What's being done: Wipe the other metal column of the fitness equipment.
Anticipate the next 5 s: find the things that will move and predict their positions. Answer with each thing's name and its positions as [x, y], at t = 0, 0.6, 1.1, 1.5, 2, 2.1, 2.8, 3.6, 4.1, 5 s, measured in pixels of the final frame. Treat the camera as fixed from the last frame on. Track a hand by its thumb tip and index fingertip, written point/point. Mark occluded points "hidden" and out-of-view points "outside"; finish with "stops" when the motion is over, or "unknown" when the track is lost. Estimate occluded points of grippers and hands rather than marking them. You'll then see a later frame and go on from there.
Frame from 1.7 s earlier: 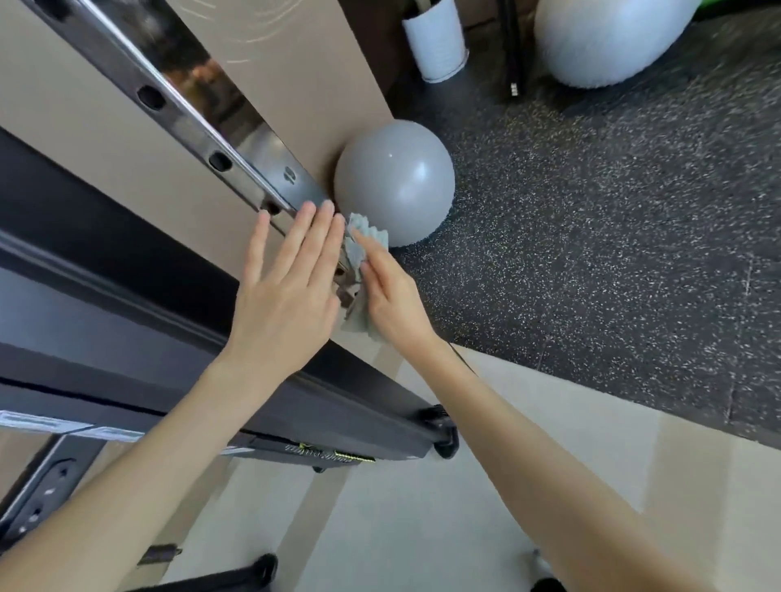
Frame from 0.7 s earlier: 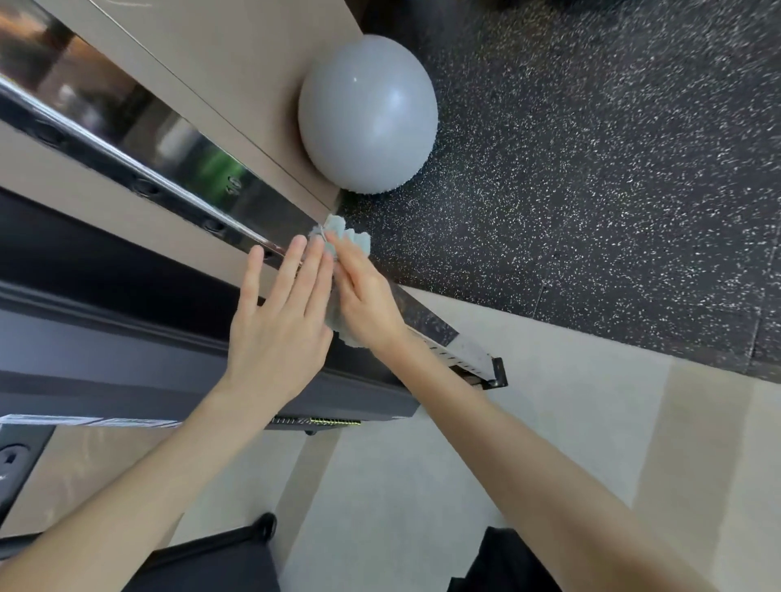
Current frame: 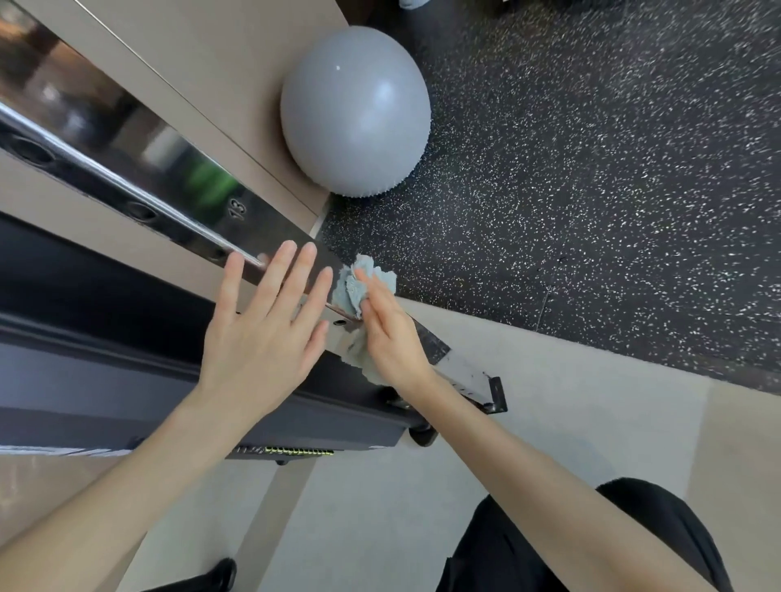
light blue cleaning cloth: [361, 293] [406, 323] [429, 342] [429, 338] [456, 360] [451, 355] [464, 365] [474, 375] [489, 381] [468, 371]
left hand: [317, 303]/[315, 254] [367, 319]/[357, 284] [402, 349]/[401, 317] [417, 361]/[412, 334] [431, 376]/[433, 350] [433, 378]/[435, 351] [448, 392]/[455, 367] [453, 393]/[460, 370] [457, 392]/[459, 370] [437, 383]/[438, 357]
right hand: [364, 301]/[355, 268] [411, 330]/[402, 303] [434, 350]/[426, 326] [430, 352]/[423, 330] [459, 367]/[450, 349] [453, 365]/[444, 345] [468, 377]/[460, 360] [481, 385]/[471, 370] [490, 381]/[482, 375] [474, 374]/[465, 360]

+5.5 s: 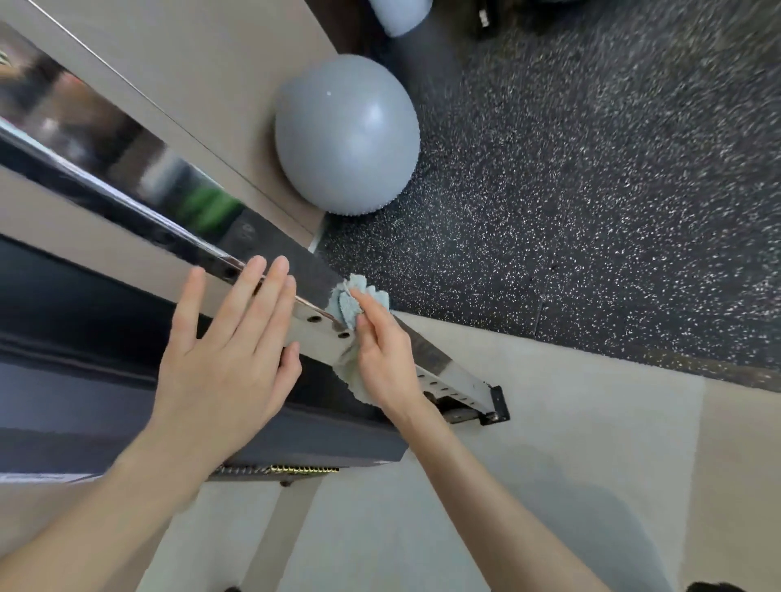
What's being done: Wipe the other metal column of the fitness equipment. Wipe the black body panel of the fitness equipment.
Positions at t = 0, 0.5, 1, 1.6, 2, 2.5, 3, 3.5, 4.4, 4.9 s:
light blue cleaning cloth: [359, 311] outside hidden hidden hidden hidden hidden hidden hidden hidden
left hand: [281, 326]/[270, 267] outside unknown
right hand: [361, 317]/[348, 291] outside unknown

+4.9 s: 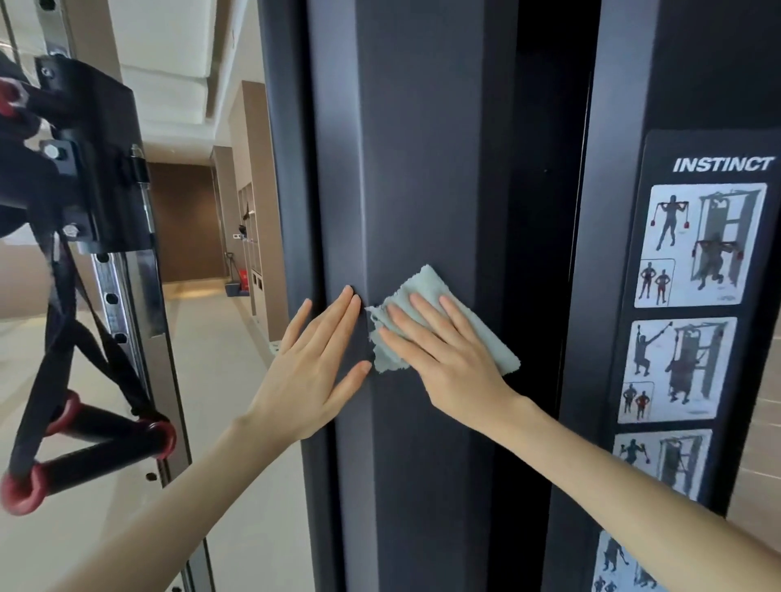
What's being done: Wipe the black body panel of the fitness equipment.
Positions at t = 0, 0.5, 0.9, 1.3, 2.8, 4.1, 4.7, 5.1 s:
light blue cleaning cloth: [433, 323] [433, 308] [436, 321] [437, 406] [444, 412] [445, 449] [438, 494] [438, 513]
left hand: [367, 353]/[355, 297] [367, 412]/[355, 358] [368, 454]/[356, 395] [380, 491]/[364, 430] [379, 557]/[365, 497] outside/[372, 542] outside/[369, 550] outside
right hand: [421, 335]/[386, 314] [422, 324]/[390, 300] [433, 334]/[394, 313] [433, 415]/[395, 398] [445, 419]/[409, 403] [445, 461]/[410, 439] [438, 502]/[394, 490] [441, 524]/[400, 502]

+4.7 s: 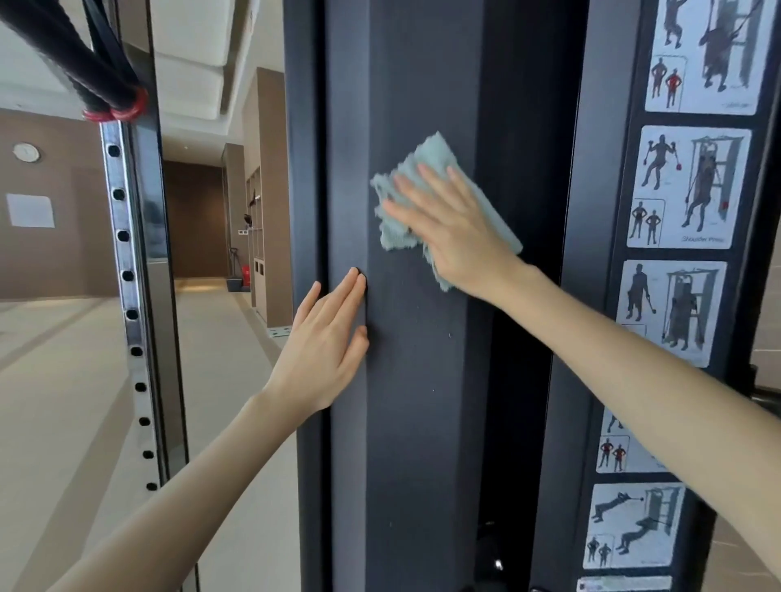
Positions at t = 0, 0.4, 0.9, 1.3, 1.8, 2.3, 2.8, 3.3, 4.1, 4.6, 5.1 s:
light blue cleaning cloth: [439, 205] [438, 224] [426, 340] [418, 321] [434, 362] [417, 476] [419, 475] [421, 472] outside outside outside
left hand: [361, 323]/[358, 274] [360, 387]/[360, 338] [363, 449]/[362, 395] [356, 457]/[358, 399] [352, 515]/[355, 455] [352, 562]/[352, 502] outside/[351, 527] outside/[356, 586] outside outside outside
right hand: [438, 225]/[390, 195] [442, 244]/[396, 206] [419, 359]/[379, 336] [411, 336]/[374, 308] [438, 379]/[394, 349] [416, 489]/[375, 475] [419, 482]/[379, 470] [421, 479]/[385, 468] outside outside outside

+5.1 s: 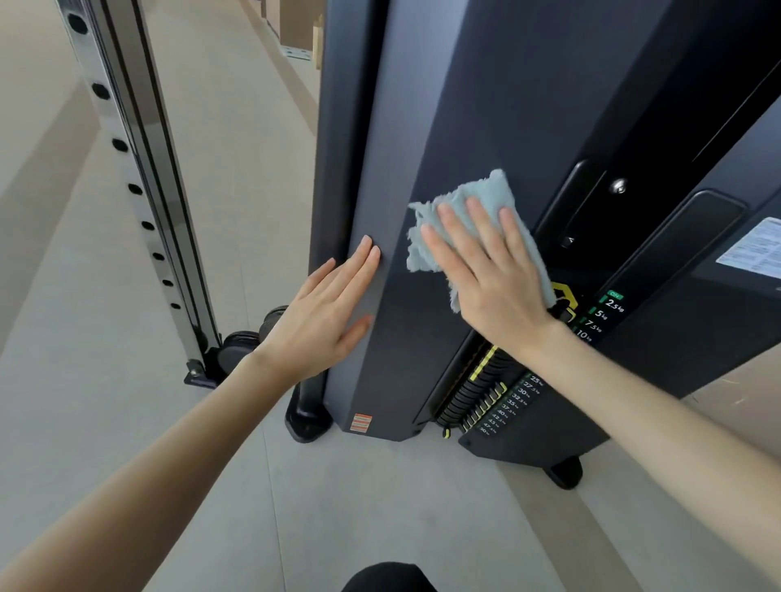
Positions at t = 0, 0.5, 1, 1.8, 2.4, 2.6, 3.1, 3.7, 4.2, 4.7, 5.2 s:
light blue cleaning cloth: [478, 238] [429, 325] [427, 334] [420, 322] [451, 261] [468, 253] [419, 342] [400, 387] [387, 421] [432, 312] [421, 360]
left hand: [366, 314]/[372, 251] [336, 331]/[361, 281] [336, 363]/[356, 306] [328, 345]/[357, 301] [368, 236]/[415, 193] [409, 221]/[458, 180] [400, 278]/[448, 282] [408, 306]/[445, 295] [401, 315]/[447, 300] [402, 271]/[451, 247] [400, 234]/[458, 203]
right hand: [466, 250]/[435, 216] [418, 334]/[393, 312] [418, 338]/[391, 316] [389, 317]/[411, 289] [425, 253]/[477, 237] [427, 236]/[479, 231] [417, 334]/[451, 337] [405, 381]/[426, 382] [400, 415]/[417, 428] [423, 292]/[465, 304] [423, 349]/[452, 358]

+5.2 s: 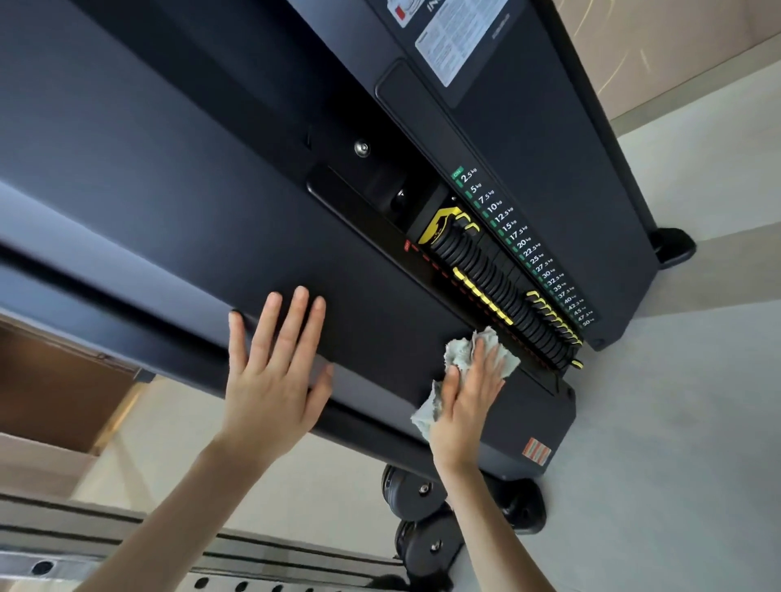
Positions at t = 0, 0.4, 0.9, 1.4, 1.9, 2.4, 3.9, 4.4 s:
light blue cleaning cloth: [470, 369] [372, 295] [437, 101] hidden hidden hidden hidden hidden
left hand: [324, 353]/[313, 294] [316, 358]/[306, 298] [262, 154]/[244, 96] unknown
right hand: [458, 364]/[480, 336] [354, 311]/[353, 264] [448, 99]/[426, 73] unknown

